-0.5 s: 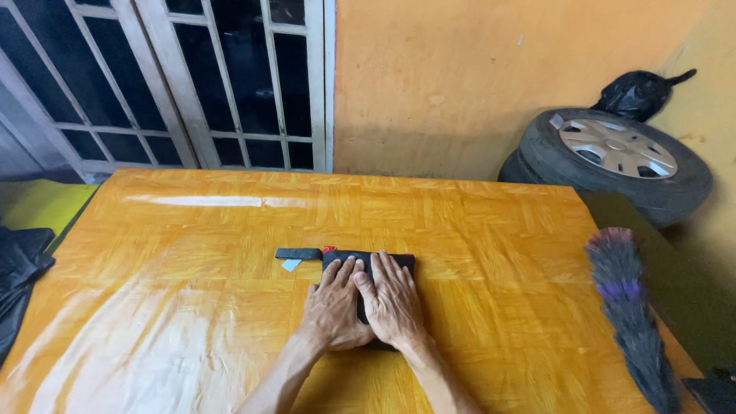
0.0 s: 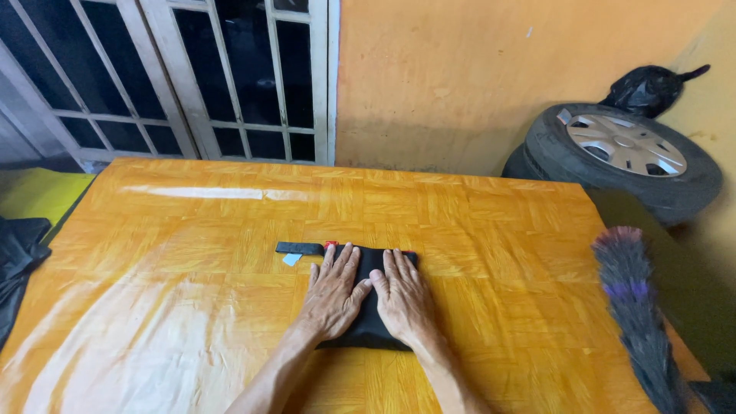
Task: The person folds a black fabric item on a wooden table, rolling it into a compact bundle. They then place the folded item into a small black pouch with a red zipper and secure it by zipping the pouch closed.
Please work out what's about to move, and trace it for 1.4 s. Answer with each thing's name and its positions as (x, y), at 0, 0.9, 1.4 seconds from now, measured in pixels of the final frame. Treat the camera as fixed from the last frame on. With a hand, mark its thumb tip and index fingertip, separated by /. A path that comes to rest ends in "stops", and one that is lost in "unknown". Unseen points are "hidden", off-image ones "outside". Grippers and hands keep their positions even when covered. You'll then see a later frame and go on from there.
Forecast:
black pouch with red zipper: (367, 297) (383, 272) (381, 309)
left hand: (371, 280)/(357, 249) (349, 275)/(311, 226) (351, 294)/(327, 267)
right hand: (379, 273)/(388, 253) (449, 247)/(450, 230) (381, 278)/(397, 251)

